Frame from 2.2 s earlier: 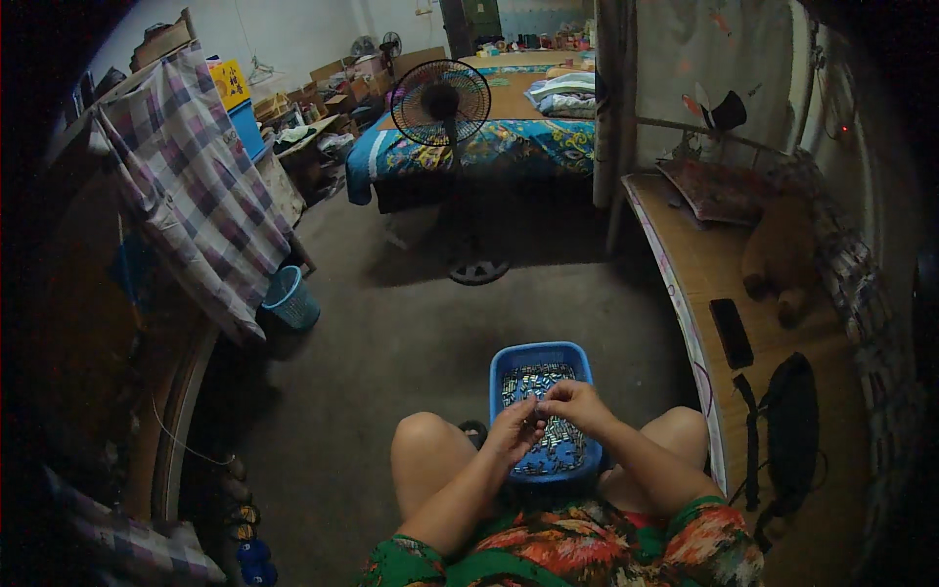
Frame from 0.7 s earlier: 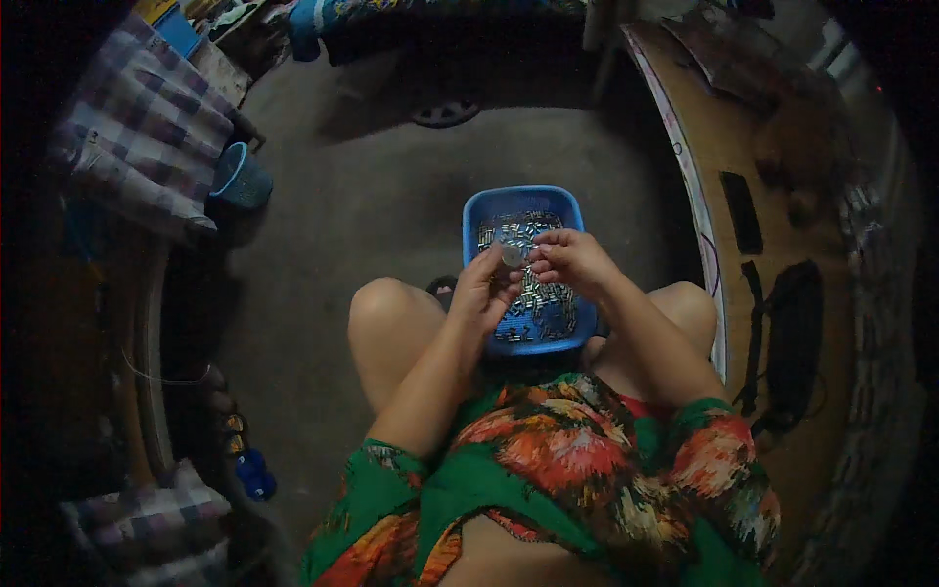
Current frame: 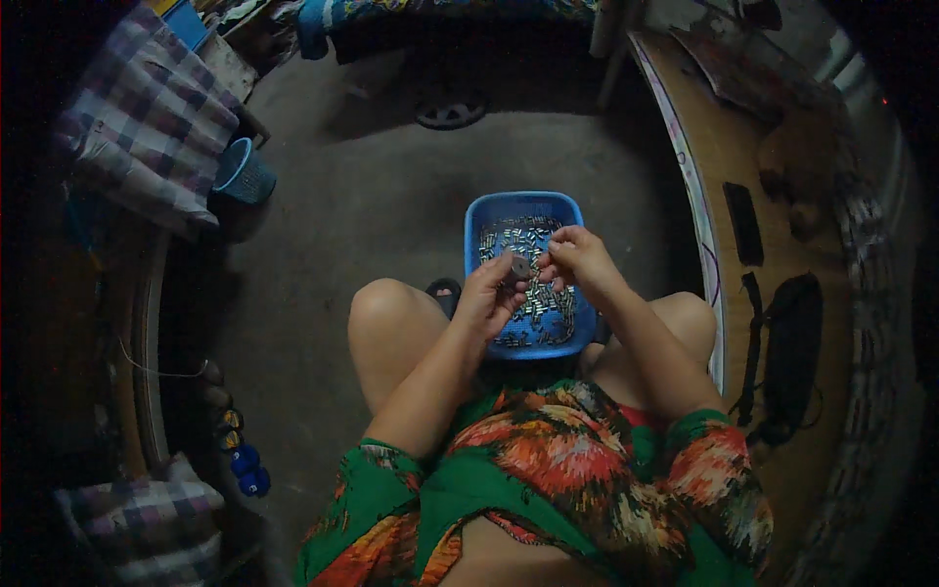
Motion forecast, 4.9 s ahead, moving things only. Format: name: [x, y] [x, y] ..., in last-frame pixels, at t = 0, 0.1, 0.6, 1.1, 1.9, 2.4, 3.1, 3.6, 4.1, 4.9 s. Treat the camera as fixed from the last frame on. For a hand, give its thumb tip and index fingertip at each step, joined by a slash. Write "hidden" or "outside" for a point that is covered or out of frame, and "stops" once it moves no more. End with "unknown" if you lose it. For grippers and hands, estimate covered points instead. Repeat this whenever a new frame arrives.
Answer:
left hand: [505, 253]/[516, 261] [506, 253]/[517, 261] [511, 255]/[522, 264] [512, 256]/[523, 264] [506, 253]/[516, 262] [509, 254]/[518, 262] [512, 256]/[523, 266] [515, 260]/[524, 268] [523, 256]/[519, 250] [544, 274]/[540, 260]
right hand: [552, 245]/[547, 243] [548, 250]/[544, 248] [538, 263]/[537, 262] [531, 271]/[532, 263] [547, 248]/[543, 255] [546, 255]/[541, 252] [534, 269]/[535, 266] [531, 271]/[532, 264] [526, 260]/[509, 269] [521, 269]/[505, 275]

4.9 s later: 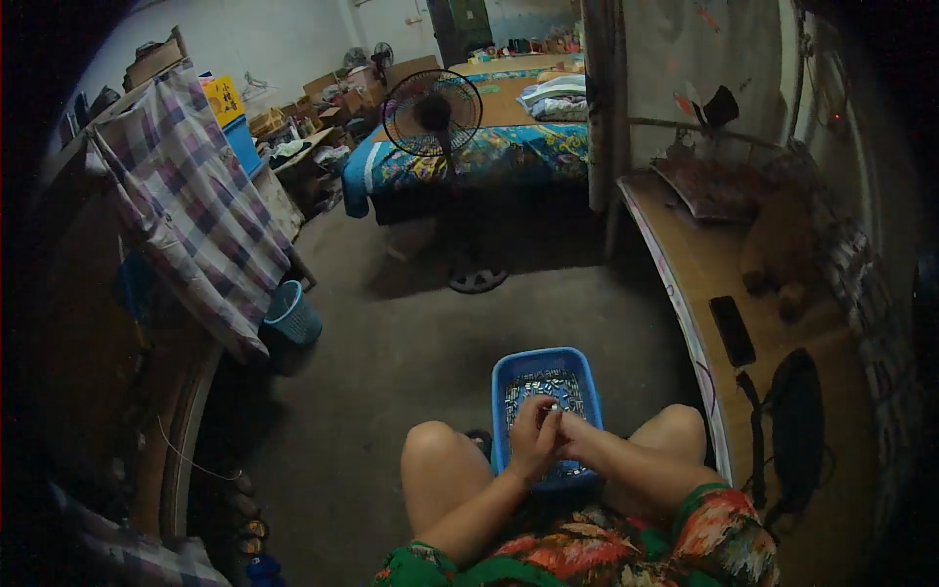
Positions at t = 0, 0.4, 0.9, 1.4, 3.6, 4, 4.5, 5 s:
left hand: [555, 412]/[550, 402] [505, 393]/[517, 396] [514, 399]/[524, 403] [526, 400]/[536, 405] [532, 407]/[538, 411] [529, 406]/[538, 411] [531, 405]/[539, 408] [519, 401]/[532, 406]
right hand: [539, 412]/[526, 418] [546, 402]/[544, 411] [553, 400]/[547, 401] [553, 397]/[546, 400] [543, 412]/[545, 411] [541, 414]/[544, 411] [542, 413]/[545, 408] [547, 405]/[546, 408]

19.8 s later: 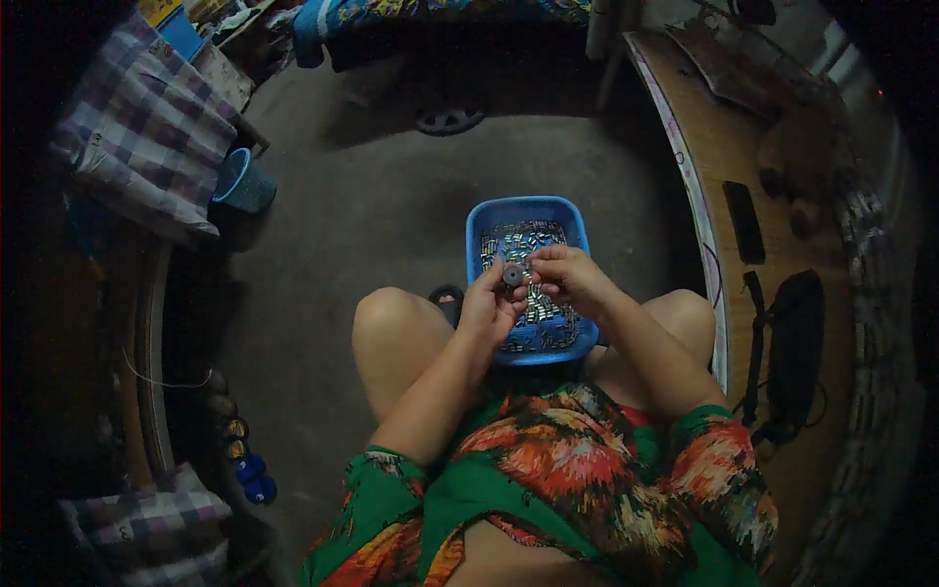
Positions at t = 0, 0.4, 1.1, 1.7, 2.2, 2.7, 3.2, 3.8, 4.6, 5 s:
right hand: [538, 262]/[530, 264] [542, 256]/[528, 259] [538, 263]/[528, 263] [535, 268]/[530, 268] [529, 271]/[527, 270] [524, 276]/[526, 271] [532, 267]/[529, 267] [534, 263]/[528, 265] [535, 267]/[529, 264] [531, 272]/[530, 272]

